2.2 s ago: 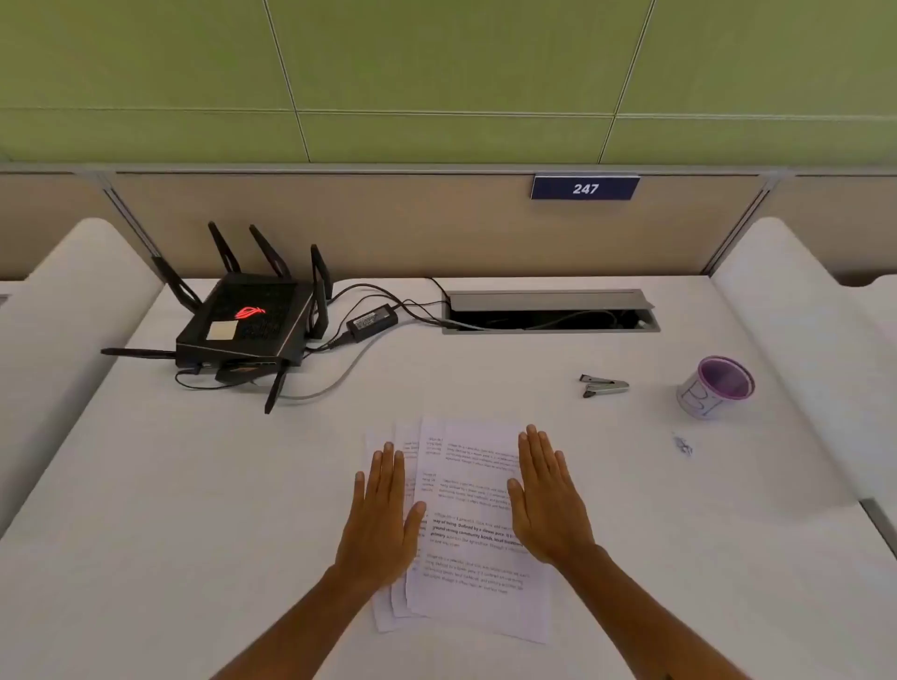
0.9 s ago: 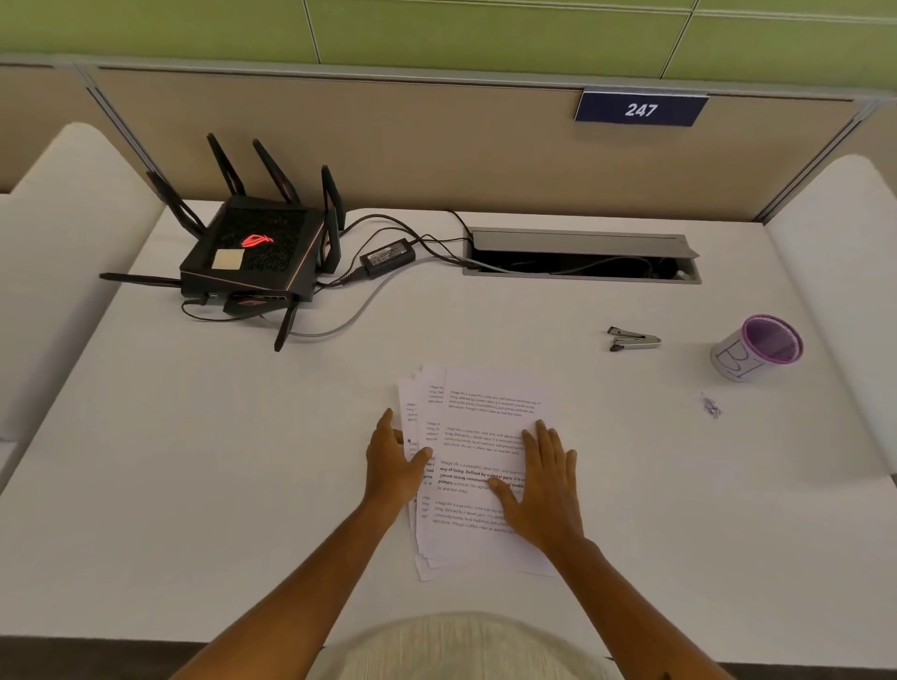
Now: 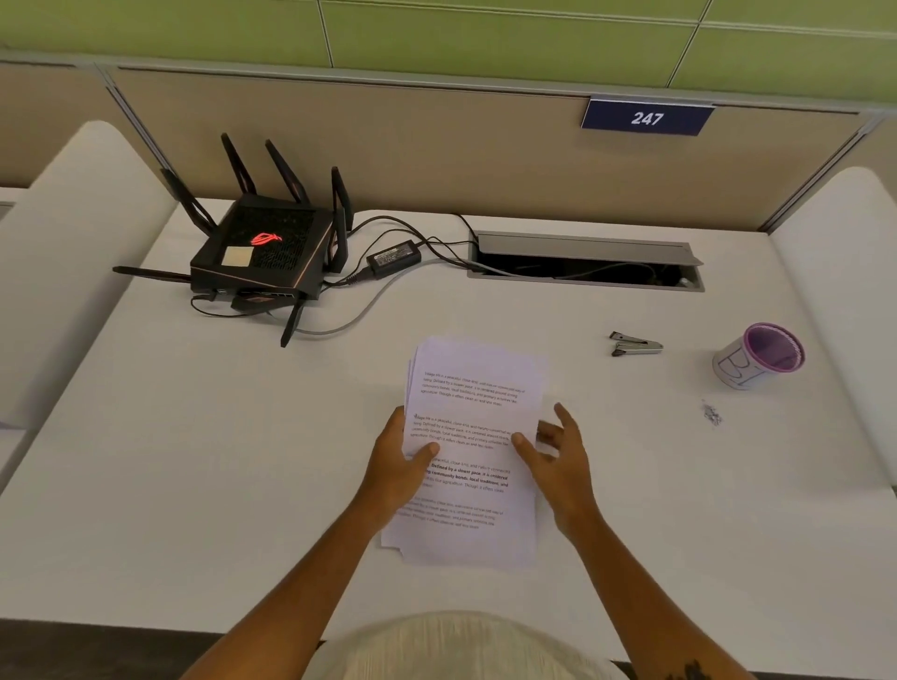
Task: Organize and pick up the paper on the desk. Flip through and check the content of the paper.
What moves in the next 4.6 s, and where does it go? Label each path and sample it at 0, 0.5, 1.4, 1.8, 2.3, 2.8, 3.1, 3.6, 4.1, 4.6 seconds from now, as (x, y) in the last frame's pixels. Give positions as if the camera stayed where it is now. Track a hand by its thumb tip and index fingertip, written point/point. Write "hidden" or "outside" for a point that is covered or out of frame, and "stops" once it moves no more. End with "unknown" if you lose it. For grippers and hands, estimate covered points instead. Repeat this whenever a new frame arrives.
stack of printed white paper: (469, 451) (475, 423) (482, 393) (461, 408) (438, 402) (474, 428) (485, 408) (481, 428) (457, 435) (476, 445)
left hand: (433, 440)/(422, 409) (435, 412)/(418, 392) (448, 402)/(420, 368) (419, 404)/(418, 396) (414, 424)/(400, 397) (389, 412)/(384, 394) (409, 419)/(402, 402) (411, 429)/(405, 416) (381, 429)/(375, 422) (407, 468)/(395, 444)
right hand: (514, 437)/(554, 407) (521, 429)/(525, 410) (515, 419)/(536, 386) (520, 425)/(519, 413) (511, 451)/(513, 430) (558, 426)/(551, 414) (563, 428)/(563, 412) (552, 449)/(556, 432) (565, 449)/(555, 433) (525, 447)/(529, 430)

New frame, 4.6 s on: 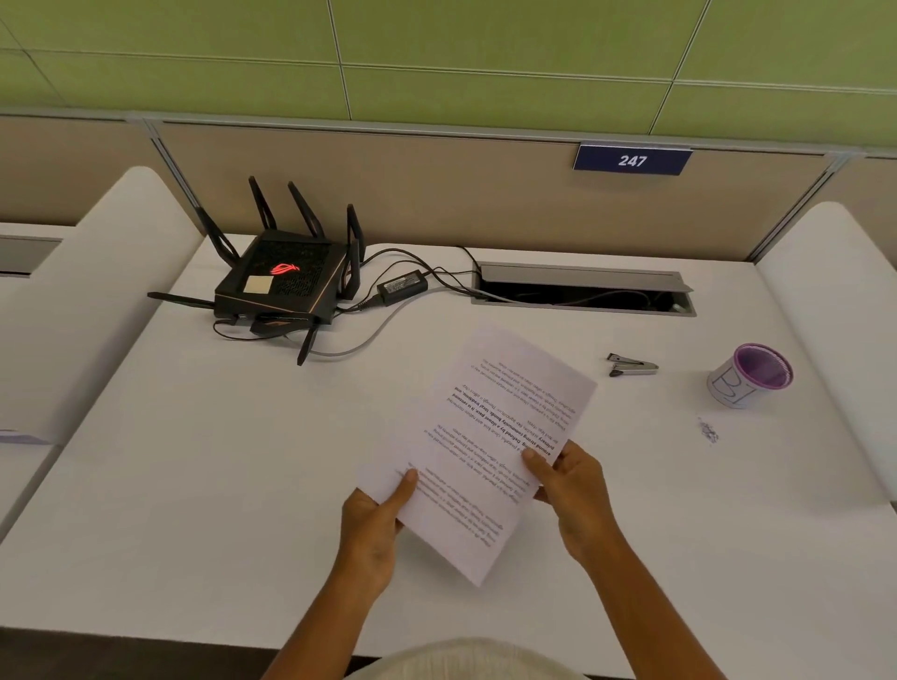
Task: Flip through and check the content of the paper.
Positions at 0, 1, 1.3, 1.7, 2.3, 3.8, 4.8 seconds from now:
stack of printed white paper: (479, 451) (501, 421) (496, 433) (440, 412) (481, 447) (497, 479) (522, 549)
left hand: (415, 475)/(403, 454) (466, 431)/(460, 415) (464, 438)/(456, 427) (416, 424)/(409, 415) (373, 439)/(375, 421) (416, 497)/(410, 477) (477, 468)/(490, 473)
right hand: (526, 455)/(529, 439) (541, 442)/(538, 431) (532, 452)/(528, 440) (544, 467)/(538, 452) (566, 447)/(564, 433) (570, 439)/(568, 434) (531, 463)/(526, 454)

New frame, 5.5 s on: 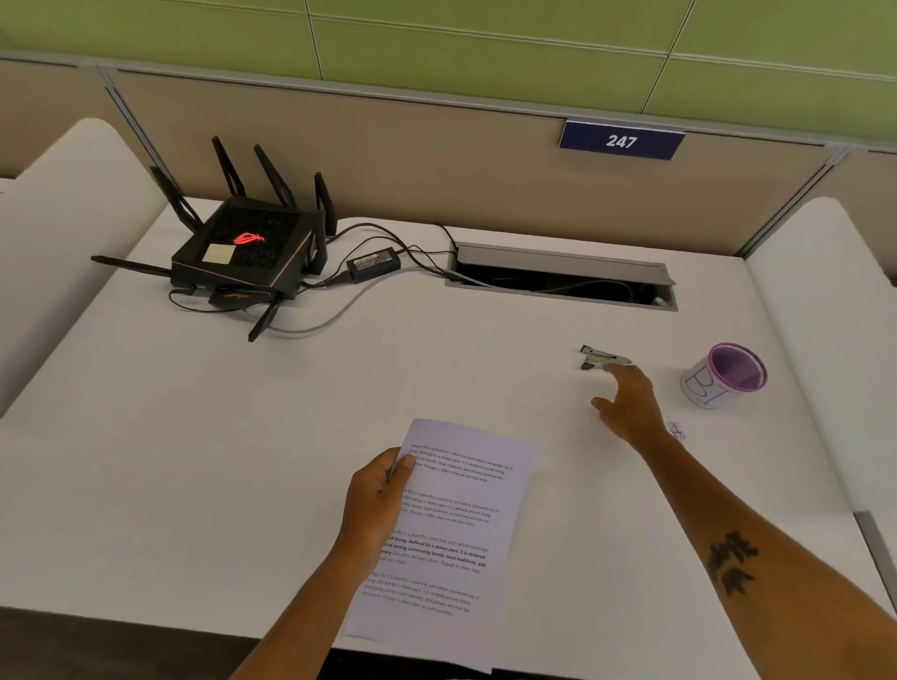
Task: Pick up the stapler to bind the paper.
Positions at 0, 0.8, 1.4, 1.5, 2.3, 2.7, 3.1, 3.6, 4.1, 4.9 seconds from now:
stack of printed white paper: (443, 540) (449, 528) (420, 533) (416, 535) (392, 536) (383, 537) (378, 540) (387, 541) (385, 537) (414, 506)
small silver stapler: (604, 359) (597, 362) (474, 391) (461, 405) (406, 424) (393, 424) (386, 427) (385, 435) (426, 394) (418, 473)
left hand: (406, 454)/(422, 460) (414, 445)/(429, 452) (396, 443)/(412, 450) (392, 443)/(407, 447) (385, 445)/(397, 450) (382, 444)/(393, 449) (403, 437)/(401, 415) (406, 436)/(409, 433) (392, 438)/(393, 413) (392, 419)/(407, 397)
right hand: (594, 405)/(605, 372) (590, 371)/(594, 357) (474, 400)/(473, 387) (450, 419)/(455, 399) (408, 436)/(407, 408) (402, 430)/(400, 412) (400, 426)/(396, 413) (409, 424)/(406, 421) (431, 413)/(425, 371) (400, 454)/(422, 428)

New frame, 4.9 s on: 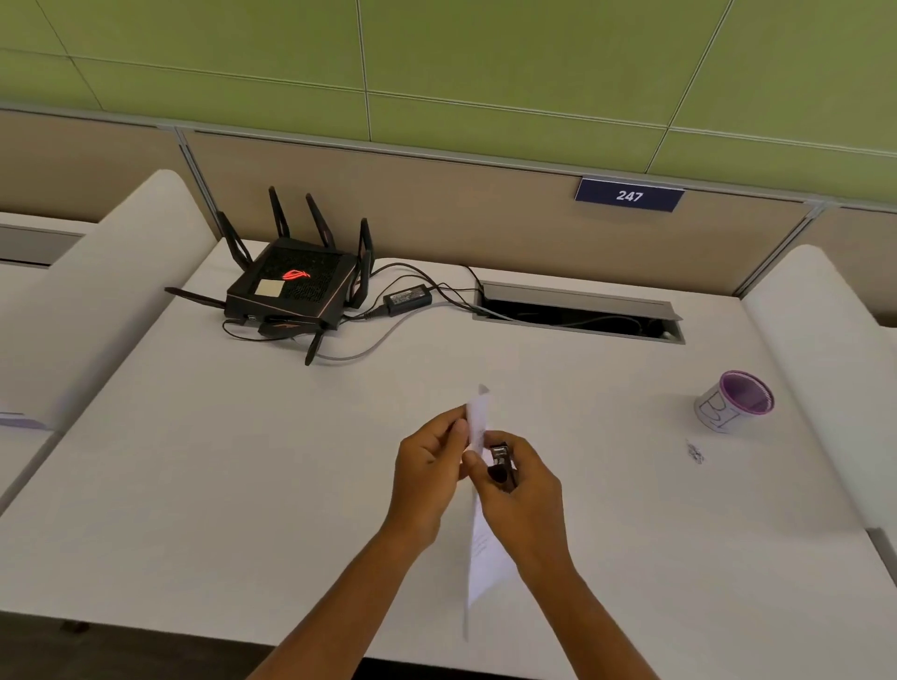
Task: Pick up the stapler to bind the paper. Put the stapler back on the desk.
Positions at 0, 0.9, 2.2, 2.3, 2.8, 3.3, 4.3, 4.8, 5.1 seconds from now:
stack of printed white paper: (481, 505) (508, 486) (464, 445) (459, 440) (448, 389) (447, 379) stops
small silver stapler: (500, 464) (571, 465) (552, 455) (542, 447) (511, 394) (504, 383) (507, 382) (563, 385) (601, 378)
left hand: (457, 427)/(469, 408) (547, 500)/(494, 408) (419, 447)/(410, 416) (414, 446)/(405, 414) (413, 388)/(405, 367) (419, 379)/(408, 357) (420, 376)/(403, 354) (465, 437)/(447, 397) (499, 456)/(475, 413)
right hand: (470, 456)/(485, 435) (546, 431)/(518, 422) (517, 448)/(523, 445) (509, 441)/(515, 438) (489, 396)/(495, 395) (487, 386)/(498, 386) (491, 379)/(501, 379) (554, 396)/(561, 375) (604, 388)/(597, 372)

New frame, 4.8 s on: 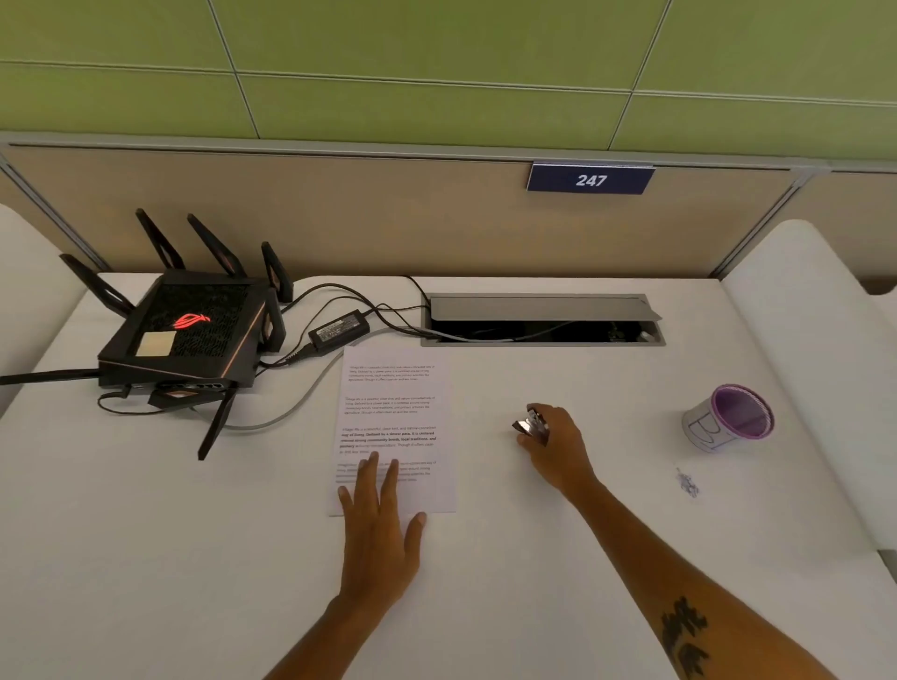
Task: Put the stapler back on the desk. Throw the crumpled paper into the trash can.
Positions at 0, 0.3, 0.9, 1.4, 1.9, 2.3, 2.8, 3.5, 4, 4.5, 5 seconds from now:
small silver stapler: (533, 423) (577, 406) (581, 391) (589, 394) stops
left hand: (420, 513)/(393, 464) (463, 531)/(430, 478) (489, 545)/(448, 498) (511, 545)/(471, 496) (535, 544)/(499, 496) stops
right hand: (523, 439)/(529, 411) (581, 420)/(571, 399) (590, 407)/(577, 386) (592, 434)/(604, 398) (700, 518)/(739, 485) (673, 502)/(714, 474) (670, 492)/(690, 460) (695, 503)/(686, 473) (709, 507)/(689, 464) (694, 494)/(686, 470) (690, 502)/(675, 487)

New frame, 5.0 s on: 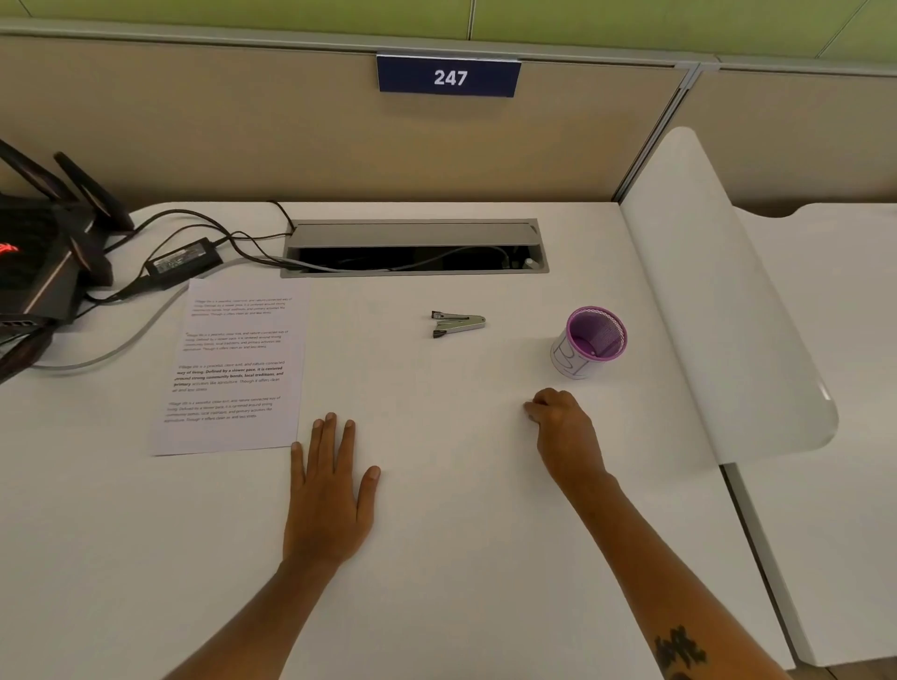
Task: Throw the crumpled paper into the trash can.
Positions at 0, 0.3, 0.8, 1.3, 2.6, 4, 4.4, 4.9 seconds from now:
right hand: (544, 427)/(531, 413) (549, 427)/(535, 414) (556, 411)/(545, 402) (608, 351)/(606, 349) (616, 332)/(607, 322) (507, 440)/(559, 412) (523, 428)/(547, 398) (544, 424)/(528, 409)

